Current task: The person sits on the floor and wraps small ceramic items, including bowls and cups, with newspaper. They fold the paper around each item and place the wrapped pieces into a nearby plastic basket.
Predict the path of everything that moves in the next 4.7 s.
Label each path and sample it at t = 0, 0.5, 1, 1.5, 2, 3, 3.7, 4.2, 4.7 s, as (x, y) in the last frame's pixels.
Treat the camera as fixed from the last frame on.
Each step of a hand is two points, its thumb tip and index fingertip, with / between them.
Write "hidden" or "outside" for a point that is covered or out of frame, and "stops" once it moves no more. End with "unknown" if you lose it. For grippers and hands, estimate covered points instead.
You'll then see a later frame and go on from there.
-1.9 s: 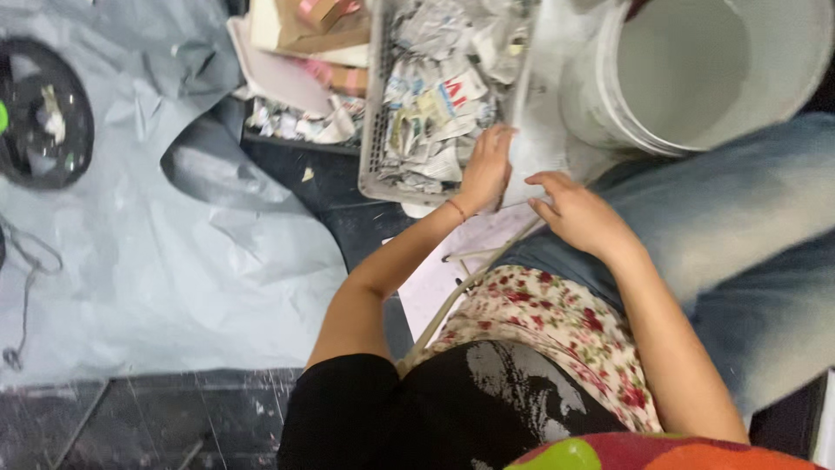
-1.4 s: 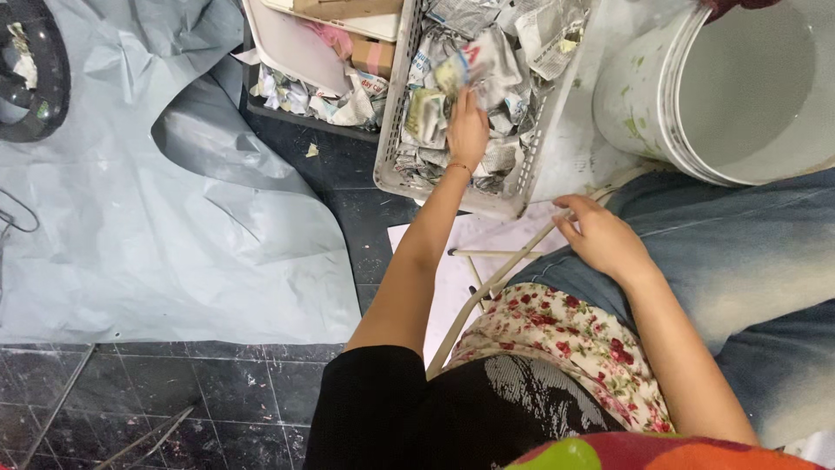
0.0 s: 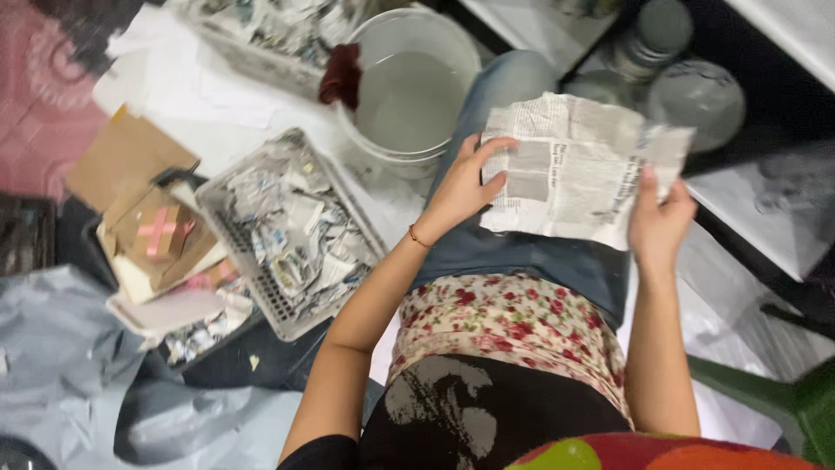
newspaper piece with yellow picture and blue lettering: (581, 170) (609, 122) (596, 57) (600, 74) (603, 70) (581, 105) (606, 150) (581, 126) (624, 125)
small blue-patterned ceramic bowl: (665, 23) (665, 23) (665, 23) (649, 18) (634, 13) (637, 82) (697, 102) (635, 114) hidden
left hand: (503, 179)/(513, 146) (581, 143)/(583, 92) (616, 103)/(610, 77) (621, 88)/(612, 73) (618, 93)/(613, 58) (568, 180)/(564, 129) (579, 196)/(584, 134) (522, 153)/(525, 114) (591, 190)/(604, 138)
right hand: (645, 173)/(641, 168) (638, 141)/(663, 118) (613, 68)/(631, 44) (620, 58)/(622, 52) (657, 42)/(656, 34) (605, 168)/(621, 160) (637, 176)/(644, 174) (591, 188)/(582, 160) (581, 196)/(587, 172)

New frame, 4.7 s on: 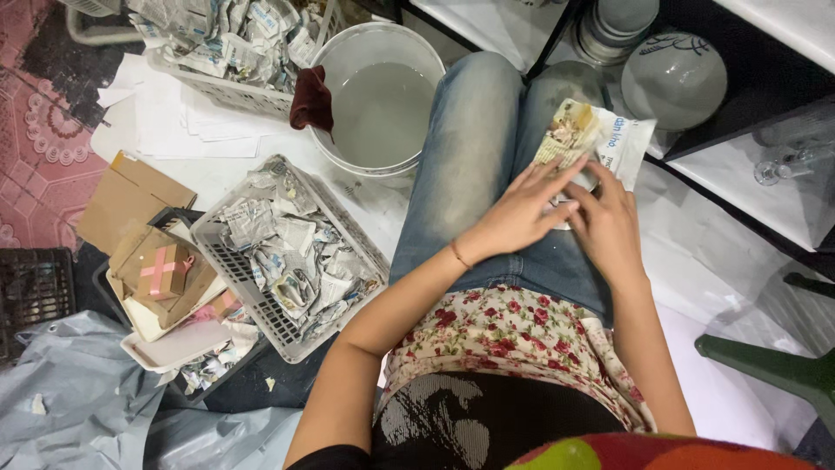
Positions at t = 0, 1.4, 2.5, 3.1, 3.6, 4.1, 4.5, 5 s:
newspaper piece with yellow picture and blue lettering: (590, 146) (602, 158) (582, 182) (587, 162) (587, 164) (580, 163) (585, 155) (576, 134)
left hand: (572, 207)/(578, 154) (592, 224)/(592, 205) (561, 197)/(577, 180) (576, 217)/(578, 176) (579, 192)/(600, 174) (582, 178)/(563, 126) (582, 157)/(592, 142) (584, 110)/(581, 107)
right hand: (566, 211)/(568, 187) (618, 195)/(631, 173) (611, 239)/(589, 210) (577, 188)/(604, 187) (612, 154)/(606, 143) (589, 197)/(593, 167) (578, 187)/(595, 161) (603, 131)/(603, 135)

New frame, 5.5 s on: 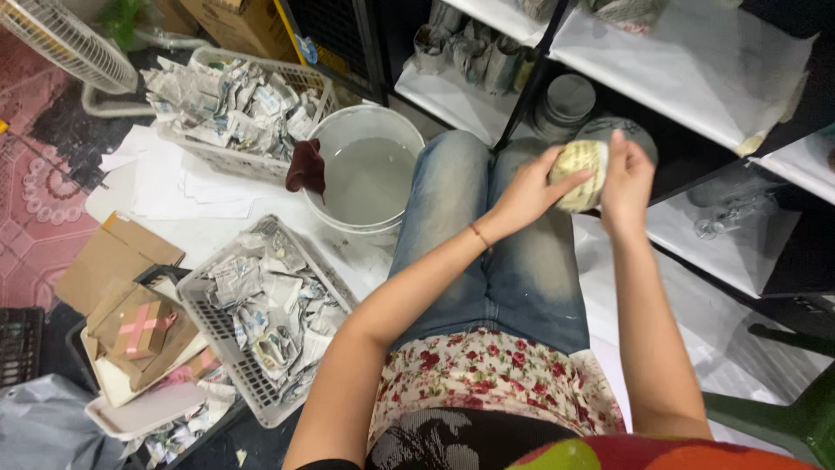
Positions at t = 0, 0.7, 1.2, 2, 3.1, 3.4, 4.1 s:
newspaper piece with yellow picture and blue lettering: (578, 174) (606, 2) outside hidden hidden hidden hidden
crumpled black-and-white newspaper piece: hidden hidden hidden (254, 335) (301, 341) (258, 340) (349, 280)
left hand: (588, 174)/(576, 152) (615, 17)/(601, 18) (601, 27)/outside (341, 297)/(340, 284) (310, 351)/(318, 346) (300, 339)/(295, 333) (360, 302)/(373, 296)
right hand: (619, 133)/(602, 153) (618, 27)/outside (614, 27)/outside (350, 299)/(343, 285) (325, 346)/(319, 338) (297, 340)/(288, 309) (399, 264)/(401, 263)

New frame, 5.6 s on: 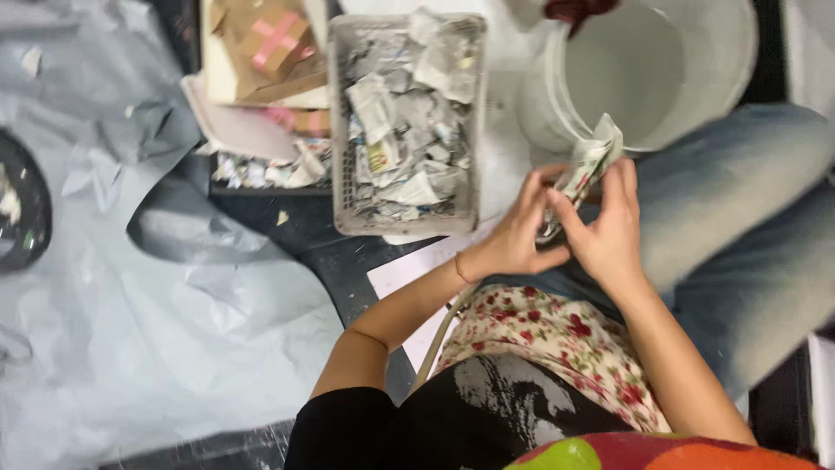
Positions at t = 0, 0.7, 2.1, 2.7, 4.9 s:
green newspaper sheet with red headline: (581, 176) outside outside outside outside
left hand: (564, 235)/(555, 178) (746, 276)/(740, 247) (819, 367)/outside outside outside
right hand: (563, 198)/(585, 181) outside (833, 393)/outside outside unknown

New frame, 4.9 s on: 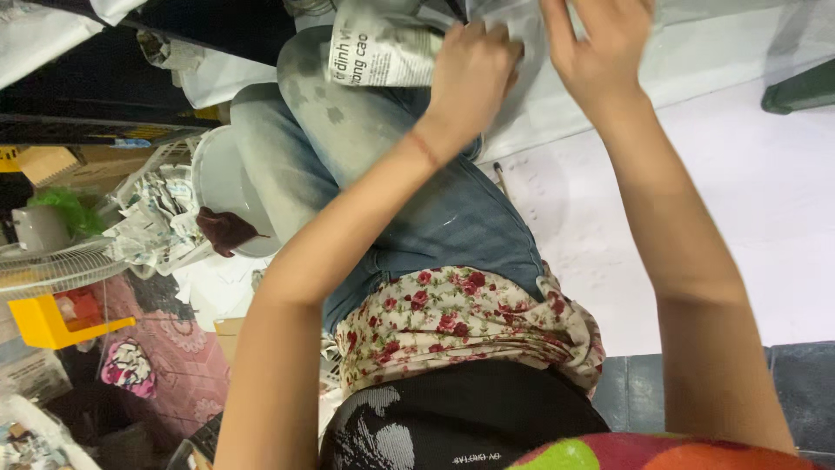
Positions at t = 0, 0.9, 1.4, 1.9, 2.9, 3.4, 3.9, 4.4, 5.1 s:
green newspaper sheet with red headline: (389, 52) (387, 168) (377, 171) (376, 182) (387, 177) (409, 188) (396, 177) (361, 194) (385, 168)
clear drinking glass: hidden (419, 214) (416, 223) (419, 244) (427, 251) (448, 248) (423, 241) (404, 225) (378, 203)
left hand: (508, 75)/(509, 61) (411, 269)/(419, 257) (409, 285)/(406, 274) (418, 291)/(378, 242) (413, 289)/(396, 252) (412, 287)/(399, 247) (394, 261)/(390, 226) (380, 240)/(356, 219) (372, 177)/(354, 152)

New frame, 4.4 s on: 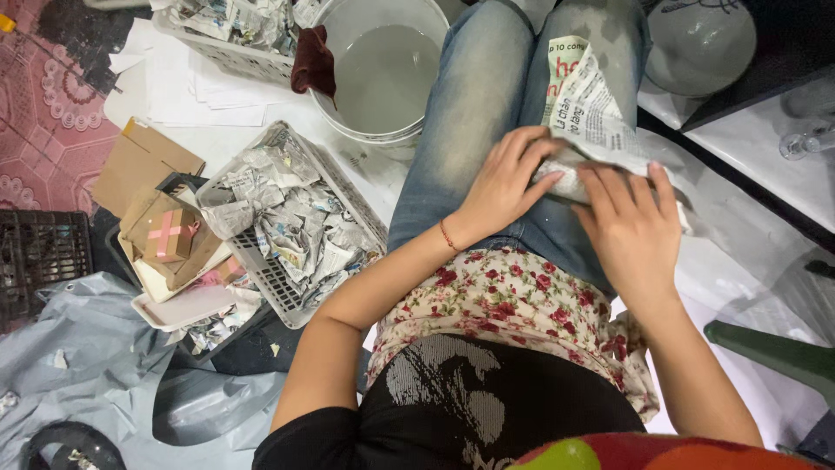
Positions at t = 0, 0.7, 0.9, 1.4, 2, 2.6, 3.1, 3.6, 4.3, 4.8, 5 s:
green newspaper sheet with red headline: (594, 131) (608, 126) (578, 134) (598, 127) (606, 108) (613, 118) (626, 110) (649, 105) (645, 117) (640, 138) (650, 130)
clear drinking glass: (603, 185) (602, 150) (590, 160) (564, 182) hidden hidden hidden hidden hidden hidden hidden
left hand: (558, 180)/(556, 146) (555, 121)/(557, 87) (570, 104)/(548, 41) (628, 85)/(625, 58) (581, 126)/(567, 85) (560, 211)/(555, 154) (563, 186)/(565, 134) (572, 151)/(580, 111) (564, 159)/(576, 113) (576, 167)/(578, 121) (572, 153)/(577, 111)
right hand: (578, 211)/(586, 171) (574, 206)/(569, 172) (562, 202)/(569, 171) (554, 213)/(556, 174) (568, 196)/(570, 166) (586, 175)/(601, 162) (579, 186)/(606, 150) (581, 161)/(598, 117) (577, 162)/(590, 112) (586, 167)/(594, 119) (581, 160)/(596, 117)

